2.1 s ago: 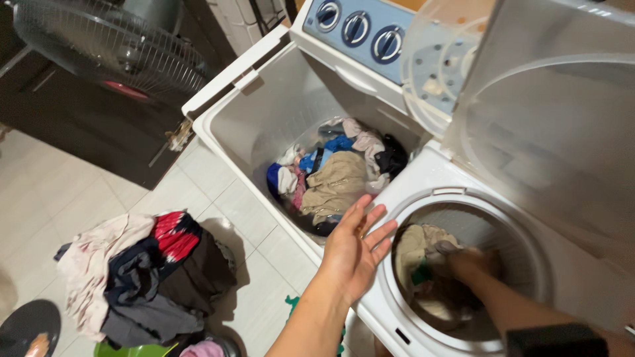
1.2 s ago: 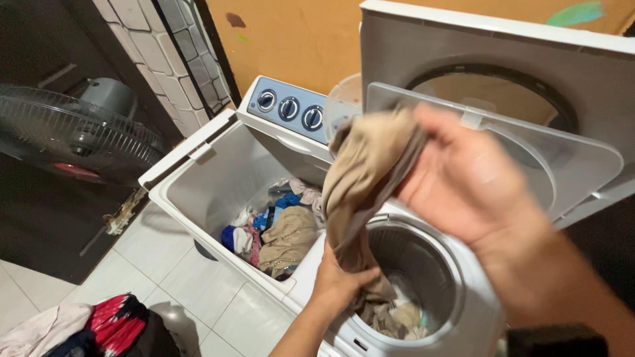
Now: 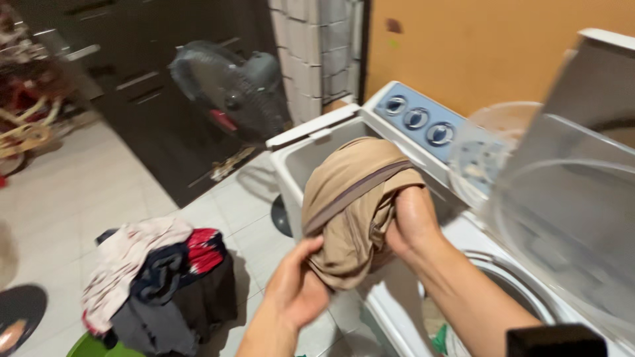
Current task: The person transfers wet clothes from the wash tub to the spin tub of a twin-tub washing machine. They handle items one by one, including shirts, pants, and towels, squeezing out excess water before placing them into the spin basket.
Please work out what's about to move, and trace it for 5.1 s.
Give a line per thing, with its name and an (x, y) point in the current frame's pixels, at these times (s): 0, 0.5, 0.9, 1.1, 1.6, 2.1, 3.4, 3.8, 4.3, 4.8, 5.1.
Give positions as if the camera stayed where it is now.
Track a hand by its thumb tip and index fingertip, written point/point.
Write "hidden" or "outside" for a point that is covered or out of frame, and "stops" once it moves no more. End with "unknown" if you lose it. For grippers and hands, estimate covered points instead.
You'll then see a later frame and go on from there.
tan garment with brown band: (354, 210) (177, 251) (125, 228) (133, 239) (142, 261) stops
khaki pants with white waistband trim: (433, 317) (433, 317) (433, 317) (433, 317) (433, 317) (433, 317) (462, 324) (591, 326) outside outside hidden
left hand: (316, 234)/(339, 223) (75, 257)/(105, 245) (13, 223)/(33, 217) (55, 235)/(29, 260) (140, 212)/(155, 210) (376, 221)/(390, 218) (464, 266)/(466, 258) (486, 275)/(480, 269) (554, 243)/(552, 247) outside (602, 273)/(480, 167)
right hand: (396, 162)/(373, 158) (162, 220)/(161, 218) (121, 204)/(122, 197) (139, 221)/(154, 197) (191, 196)/(193, 202) (471, 268)/(463, 267) (454, 340)/(453, 344) (590, 329)/(559, 314) outside (623, 238)/(633, 206) outside

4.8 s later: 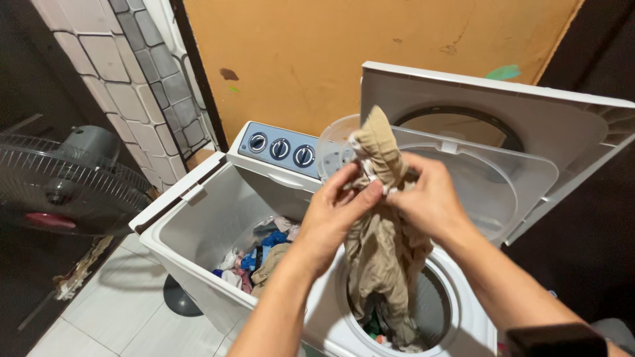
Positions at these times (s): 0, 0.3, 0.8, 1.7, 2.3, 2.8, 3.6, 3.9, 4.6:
khaki pants with white waistband trim: (382, 233) (350, 148) (268, 162) outside outside outside outside outside outside
left hand: (383, 184)/(368, 162) (361, 224)/(263, 179) (146, 216)/(129, 189) outside outside outside outside outside outside
right hand: (372, 191)/(371, 167) (351, 101)/(350, 76) (346, 106)/(336, 100) outside outside outside outside outside outside

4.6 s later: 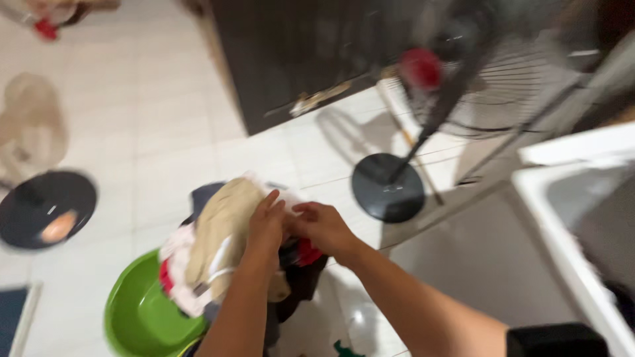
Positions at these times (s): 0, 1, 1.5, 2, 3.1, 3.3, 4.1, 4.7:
white garment with dark print: outside outside outside outside outside outside (252, 297) (266, 280)
left hand: (283, 207)/(281, 195) outside outside outside outside outside outside/(111, 326) (136, 307)/(152, 285)
right hand: (291, 221)/(292, 211) outside outside outside outside outside (205, 343)/(211, 320) (303, 280)/(309, 266)

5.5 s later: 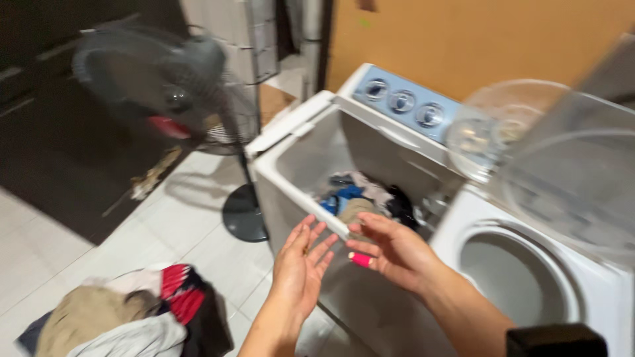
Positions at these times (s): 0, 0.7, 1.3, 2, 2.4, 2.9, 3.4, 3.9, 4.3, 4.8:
beige underwear: (470, 319) (470, 319) (497, 287) (556, 216) outside outside (616, 222) (464, 226) outside outside
left hand: (304, 230)/(313, 217) (468, 237)/(465, 232) (459, 235)/(458, 229) (499, 235)/(468, 206) (558, 214)/(528, 175) (530, 180)/(529, 169) (499, 212)/(468, 190) (272, 223)/(271, 211) (261, 348)/(234, 301) outside
right hand: (370, 218)/(361, 218) (469, 294)/(464, 297) (454, 302)/(453, 309) (556, 179)/(532, 187) outside outside outside (537, 124)/(519, 106) outside/(229, 345) outside

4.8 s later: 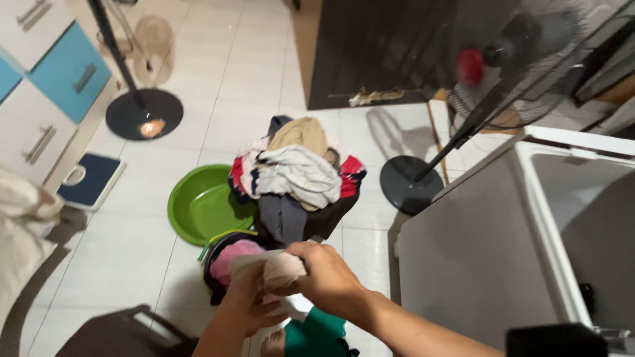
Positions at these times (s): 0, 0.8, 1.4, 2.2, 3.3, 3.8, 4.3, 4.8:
beige underwear: (276, 271) (241, 260) (235, 255) stops
left hand: (262, 267)/(270, 274) (245, 252)/(253, 251) (270, 234)/(272, 226) outside outside outside outside outside
right hand: (302, 278)/(286, 258) (303, 276)/(302, 258) (316, 214)/(308, 214) outside outside outside outside outside

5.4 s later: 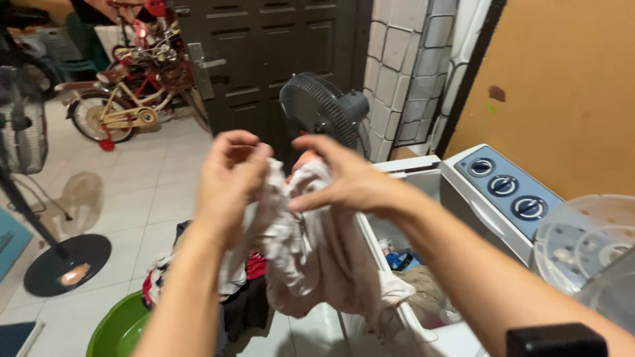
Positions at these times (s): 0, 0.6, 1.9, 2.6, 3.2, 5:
white shirt with orange trim: (313, 238) (208, 204) (218, 261) stops
green and white garment: outside outside outside outside outside (577, 235)
left hand: (262, 151)/(255, 143) (217, 262)/(147, 240) (237, 222)/(236, 219) (484, 292)/(488, 284) (548, 331)/(546, 319) (485, 271)/(474, 246)
right hand: (302, 205)/(300, 152) (174, 140)/(173, 138) (247, 208)/(246, 212) (525, 303)/(515, 301) outside outside

